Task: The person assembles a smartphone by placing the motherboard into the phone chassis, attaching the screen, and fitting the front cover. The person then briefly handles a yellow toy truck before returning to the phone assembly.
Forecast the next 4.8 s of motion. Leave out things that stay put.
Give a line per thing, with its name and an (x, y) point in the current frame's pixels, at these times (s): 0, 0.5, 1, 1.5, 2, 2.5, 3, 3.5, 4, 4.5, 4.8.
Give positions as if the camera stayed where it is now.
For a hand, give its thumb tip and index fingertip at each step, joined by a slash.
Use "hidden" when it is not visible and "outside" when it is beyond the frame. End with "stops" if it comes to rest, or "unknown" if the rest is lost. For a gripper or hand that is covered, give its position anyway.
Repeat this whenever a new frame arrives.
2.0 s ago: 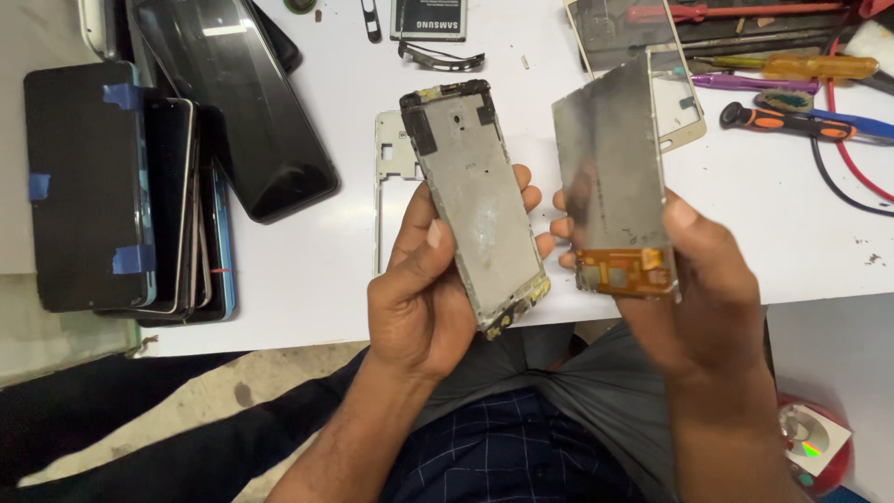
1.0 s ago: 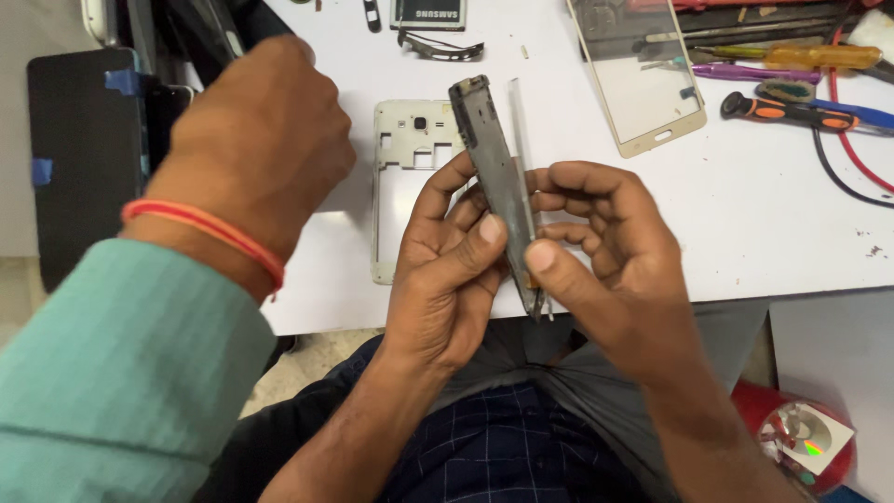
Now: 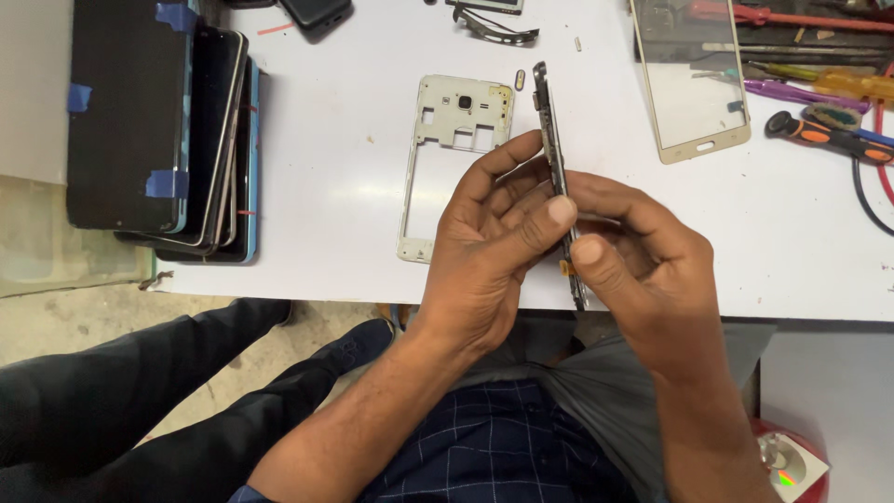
grey metal phone chassis: (557, 186) (556, 175) (556, 165) (571, 178) (574, 182) (547, 175) (540, 184) (542, 190) (525, 252) (576, 269) (564, 271)
black LCD screen panel: (564, 189) (564, 175) (563, 162) (583, 176) (589, 183) (692, 150) (717, 150) (710, 156) (654, 235) (590, 264) (579, 265)
left hand: (560, 208)/(539, 139) (554, 189)/(531, 131) (556, 184)/(532, 126) (584, 204)/(551, 135) (585, 205)/(553, 139) (526, 181)/(533, 135) (471, 172)/(573, 139) (468, 178)/(568, 135) (501, 179)/(582, 222) (532, 172)/(598, 259) (525, 171)/(603, 250)
right hand: (581, 239)/(572, 193) (598, 252)/(588, 209) (595, 277)/(588, 214) (601, 252)/(594, 195) (600, 259)/(597, 196) (744, 236)/(654, 173) (784, 229)/(667, 151) (771, 235)/(667, 160) (702, 301)/(726, 161) (658, 306)/(584, 210) (652, 303)/(578, 197)

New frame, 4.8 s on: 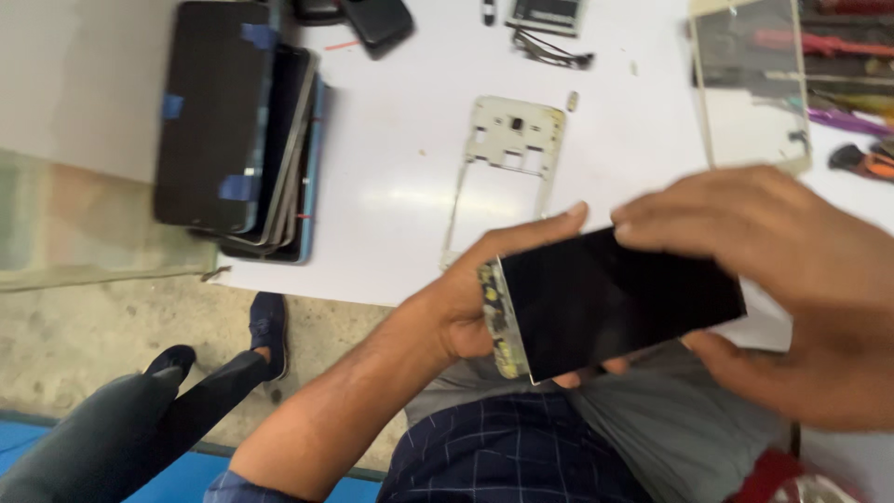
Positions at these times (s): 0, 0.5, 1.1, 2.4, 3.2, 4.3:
grey metal phone chassis: (603, 299) (602, 292) (625, 243) (604, 214) (580, 212) (590, 223)
black LCD screen panel: (619, 295) (611, 288) (628, 242) (610, 215) (585, 211) (593, 225)
left hand: (570, 200)/(644, 281) (565, 187)/(652, 259) (556, 193)/(635, 248) (612, 253)/(612, 174) (568, 239)/(593, 157) (557, 199)/(596, 163)
right hand: (691, 337)/(623, 230) (694, 321)/(622, 219) (686, 325)/(647, 195) (673, 313)/(653, 211) (712, 255)/(680, 217) (681, 265)/(661, 263)

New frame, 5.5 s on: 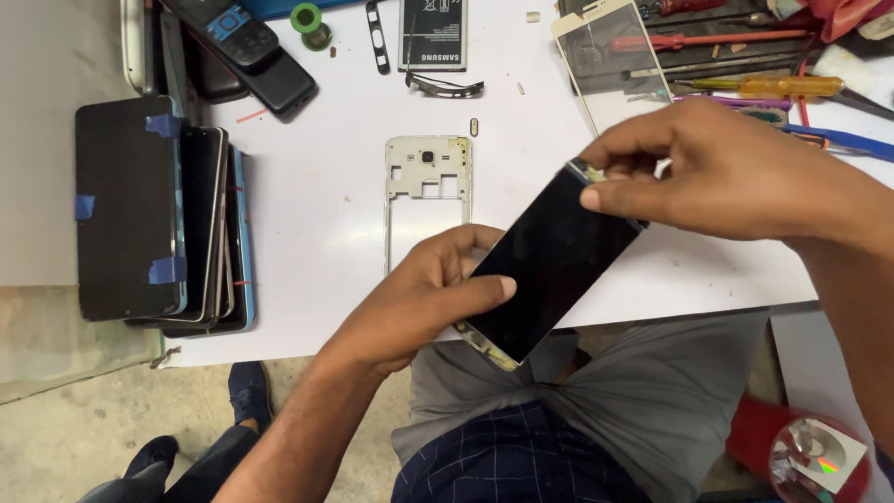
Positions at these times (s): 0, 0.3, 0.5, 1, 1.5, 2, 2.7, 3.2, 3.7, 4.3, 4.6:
grey metal phone chassis: (552, 265) (537, 255) (526, 229) (518, 221) (513, 223) (532, 216) (568, 225) (572, 229) (572, 227) (566, 227) hidden
black LCD screen panel: (555, 263) (538, 252) (527, 228) (518, 219) (513, 221) (532, 214) (569, 218) (571, 222) (575, 221) (567, 224) (554, 216)
gold-bordered front glass cover: (617, 81) (617, 81) (617, 81) (614, 80) (656, 81) (635, 180) (570, 213) (582, 188) (575, 216) (564, 222) (553, 215)
left hand: (503, 287)/(515, 262) (504, 280)/(525, 265) (498, 262)/(516, 243) (506, 259)/(519, 226) (506, 264)/(517, 227) (529, 254)/(539, 215) (567, 261)/(586, 222) (575, 270)/(598, 234) (560, 272)/(590, 220) (562, 266)/(579, 224) (531, 258)/(551, 216)
right hand: (581, 204)/(586, 179) (597, 152)/(607, 104) (647, 123)/(698, 70) (593, 153)/(654, 93) (666, 135)/(665, 103) (651, 249)/(642, 198) (582, 287)/(620, 217) (593, 259)/(635, 192) (584, 289)/(629, 224) (581, 304)/(623, 237) (635, 248)/(627, 231)

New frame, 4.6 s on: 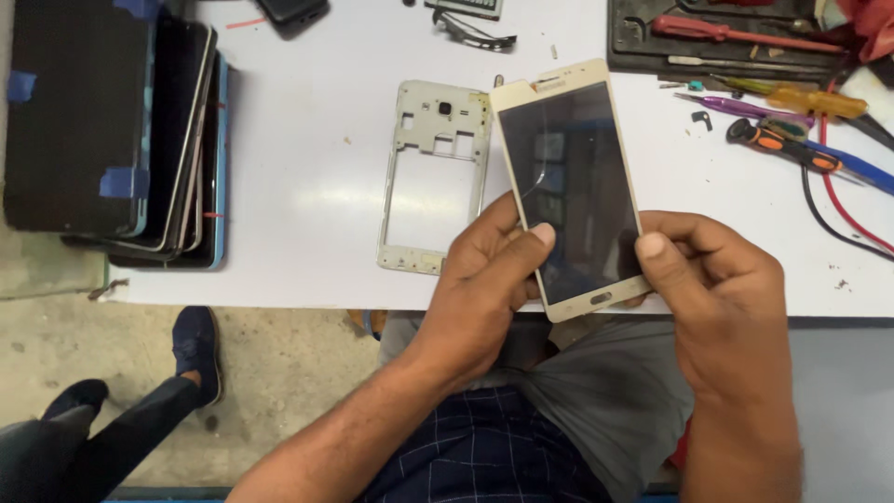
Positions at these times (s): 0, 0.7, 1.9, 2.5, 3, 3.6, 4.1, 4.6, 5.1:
black LCD screen panel: (570, 193) (546, 180) (435, 148) (541, 187) (540, 204) (510, 195) (497, 189) (516, 206) (516, 206)
gold-bordered front glass cover: (570, 191) (544, 181) (433, 148) (537, 188) (537, 205) (508, 195) (495, 191) (501, 200) (529, 213)
white phone midframe with camera lens: (434, 179) (434, 179) (316, 140) (341, 134) stops
small oval home button: (499, 81) (499, 81) (499, 81) (499, 81) (499, 81) (499, 81) (499, 81) (499, 81) (631, 139)
left hand: (545, 232)/(568, 192) (531, 236)/(544, 187) (431, 206)/(432, 172) (534, 236)/(541, 206) (489, 246)/(501, 227) (445, 254)/(487, 250) (445, 243)/(449, 208) (469, 232)/(483, 165) (513, 272)/(564, 149)
right hand: (648, 239)/(639, 221) (615, 244)/(602, 229) (546, 218)/(560, 166) (539, 283)/(607, 190) (560, 284)/(601, 192) (553, 274)/(578, 166) (535, 273)/(559, 156) (498, 105)/(501, 77) (646, 144)/(642, 148)

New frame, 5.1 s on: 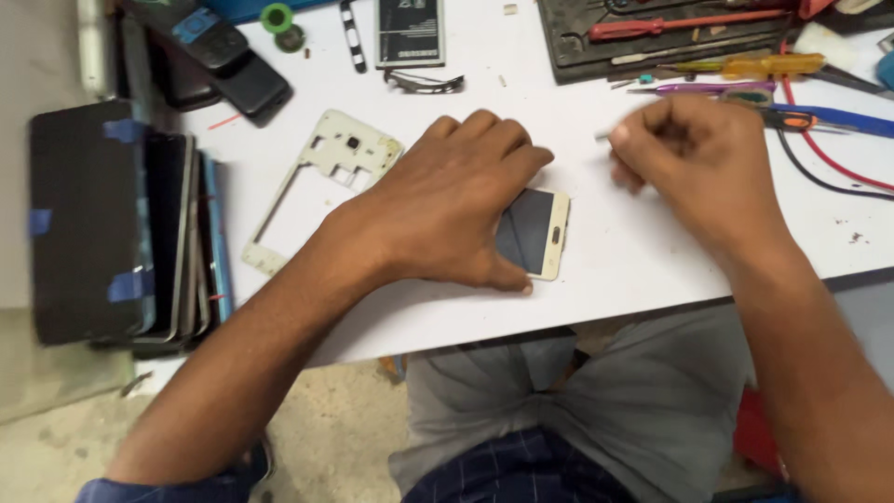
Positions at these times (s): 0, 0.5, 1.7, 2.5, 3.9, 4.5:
small oval home button: (605, 136) (617, 190) (551, 229) stops
left hand: (517, 289)/(539, 160) (502, 279)/(523, 184) (499, 273)/(526, 174) (504, 276)/(528, 175) (505, 277)/(529, 180) (507, 277)/(525, 184)
right hand: (620, 137)/(618, 141) (632, 185)/(622, 188) (564, 234)/(571, 219) (566, 256)/(566, 224) (560, 255)/(564, 227) (567, 251)/(568, 220)

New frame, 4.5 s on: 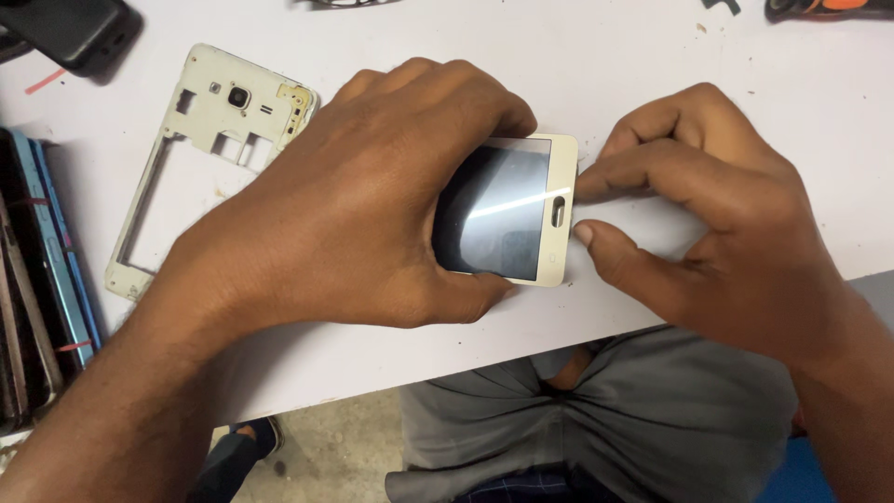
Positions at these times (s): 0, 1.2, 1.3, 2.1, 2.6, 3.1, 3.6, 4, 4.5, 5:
gold-bordered front glass cover: (492, 208) (497, 210) (504, 212) (516, 205) (510, 200) (507, 202) (511, 202) (514, 208) (523, 202) (525, 198)
small oval home button: (560, 212) (556, 215) (556, 215) (556, 215) (556, 215) (572, 207) (572, 207) (574, 200) stops
left hand: (492, 292)/(513, 139) (492, 282)/(519, 142) (490, 283)/(519, 138) (498, 276)/(523, 134) (498, 278)/(529, 124) (497, 288)/(532, 129) (502, 285)/(534, 137) (496, 283)/(529, 131) (512, 280)/(526, 128) (513, 278)/(527, 131)
right hand: (584, 239)/(586, 191) (607, 214)/(612, 166) (608, 216)/(610, 165) (608, 221)/(600, 138) (640, 243)/(606, 215) (617, 250)/(576, 222) (619, 249)/(578, 226) (636, 228)/(603, 192) (630, 233)/(600, 195) (626, 240)/(599, 206)

